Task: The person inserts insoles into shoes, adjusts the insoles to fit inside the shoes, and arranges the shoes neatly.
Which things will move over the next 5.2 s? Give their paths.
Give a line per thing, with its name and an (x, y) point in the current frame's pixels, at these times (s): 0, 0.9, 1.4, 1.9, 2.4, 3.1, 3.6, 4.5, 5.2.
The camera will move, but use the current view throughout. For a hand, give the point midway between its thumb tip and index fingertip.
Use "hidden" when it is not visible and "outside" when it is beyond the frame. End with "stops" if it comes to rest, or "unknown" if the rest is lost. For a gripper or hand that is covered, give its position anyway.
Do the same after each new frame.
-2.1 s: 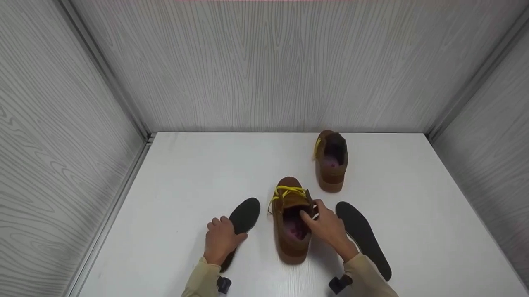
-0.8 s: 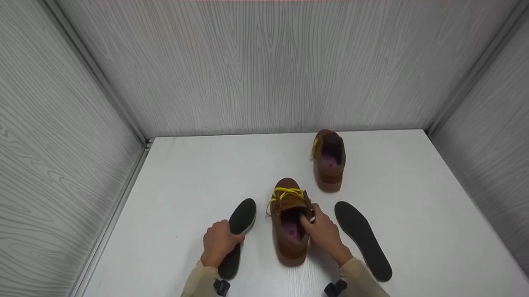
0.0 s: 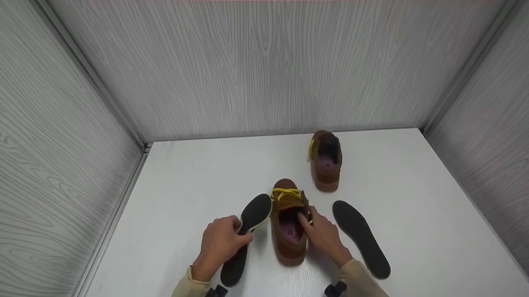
black insole: (243, 238) (281, 245) (289, 238) (293, 238) (295, 237) (296, 233) (295, 232) hidden hidden
left hand: (242, 228) (277, 235) (285, 220) (290, 212) (294, 208) (295, 212) (293, 215) (293, 231) (292, 230)
right hand: (297, 208) (304, 218) (305, 219) (304, 221) (303, 221) (301, 223) stops

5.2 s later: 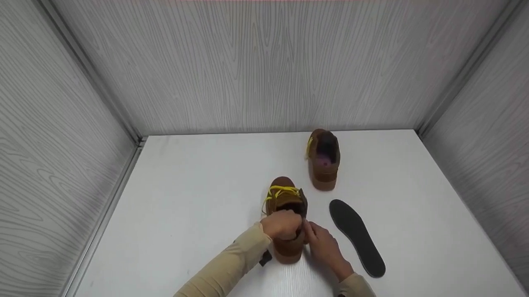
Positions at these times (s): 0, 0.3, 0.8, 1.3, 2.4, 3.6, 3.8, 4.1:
brown shoe with yellow laces: (286, 218) (286, 218) (287, 220) (287, 219) (287, 219) (285, 216) (280, 212) (270, 193)
left hand: (289, 228) (296, 220) (278, 199) (279, 197) (279, 201) (278, 232) (274, 226) (266, 210)
right hand: (300, 224) (299, 214) (295, 200) (293, 200) (290, 199) (291, 229) (287, 223) (277, 206)

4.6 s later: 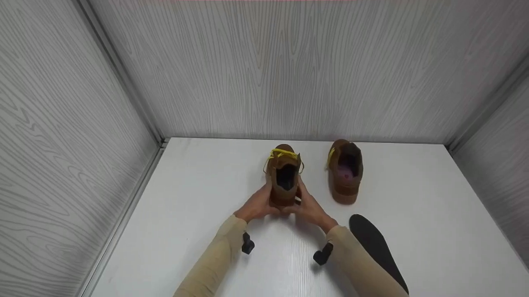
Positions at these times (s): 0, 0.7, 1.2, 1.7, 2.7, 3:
left hand: (278, 188) (277, 183) (277, 184) (277, 184) (279, 174) (312, 185)
right hand: (287, 186) (285, 180) (287, 180) (287, 180) (305, 183) (342, 181)

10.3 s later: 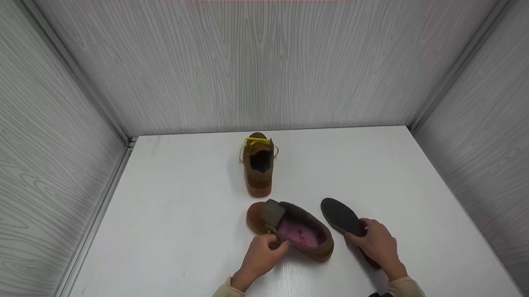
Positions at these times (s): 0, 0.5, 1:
black insole: (353, 231) (351, 230) (333, 242)
right hand: (350, 223) (346, 225) (326, 235)

